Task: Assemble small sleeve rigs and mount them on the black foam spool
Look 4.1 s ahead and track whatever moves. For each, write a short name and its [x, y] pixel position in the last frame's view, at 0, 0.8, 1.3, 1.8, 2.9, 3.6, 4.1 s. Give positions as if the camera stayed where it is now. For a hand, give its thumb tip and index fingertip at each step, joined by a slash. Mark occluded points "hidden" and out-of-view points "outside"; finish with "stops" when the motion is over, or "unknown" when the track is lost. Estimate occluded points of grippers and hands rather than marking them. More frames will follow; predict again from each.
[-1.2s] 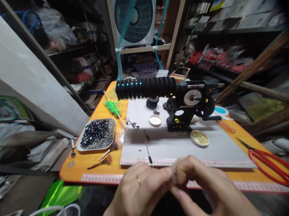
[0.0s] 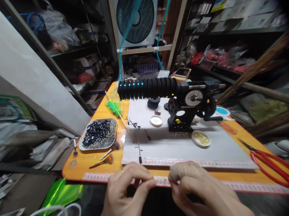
left hand: [149, 180]/[152, 184] [155, 179]/[160, 179] [146, 173]/[149, 178] [152, 175]/[159, 180] [151, 175]/[150, 182] [146, 174]/[146, 179] [153, 173]/[147, 177]

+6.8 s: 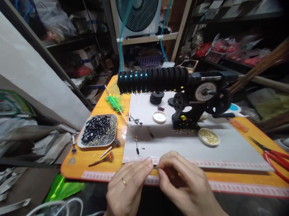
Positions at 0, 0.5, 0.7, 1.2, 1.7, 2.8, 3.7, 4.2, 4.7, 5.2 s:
black sleeve rig on fishing line: [138, 151] [137, 145] [148, 140] [139, 140] [137, 139] [146, 139] [136, 142] [135, 142] [135, 141] [144, 149]
left hand: [145, 175]/[154, 168] [143, 163]/[149, 161] [135, 160]/[140, 161] [126, 159]/[129, 161] [125, 159]/[128, 161] [125, 159]/[129, 161] [126, 160]/[128, 162] [126, 159]/[129, 161] [125, 159]/[128, 161] [151, 183]/[150, 189]
right hand: [162, 170]/[161, 175] [159, 161]/[155, 163] [151, 161]/[146, 162] [141, 161]/[138, 162] [140, 161]/[137, 162] [150, 163]/[145, 162] [149, 164]/[146, 164] [148, 164]/[146, 163] [150, 164]/[146, 164] [166, 179]/[161, 179]

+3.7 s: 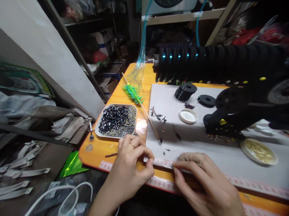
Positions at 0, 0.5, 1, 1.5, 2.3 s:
black sleeve rig on fishing line: [161, 140] [160, 140] [160, 140] [177, 154] [207, 174]
left hand: [147, 158]/[152, 163] [148, 158]/[152, 161] [147, 158]/[152, 162] [199, 206]/[190, 209] [235, 188]/[233, 197]
right hand: [177, 170]/[175, 169] [176, 170]/[175, 168] [179, 171]/[175, 170] [206, 196]/[201, 196] outside

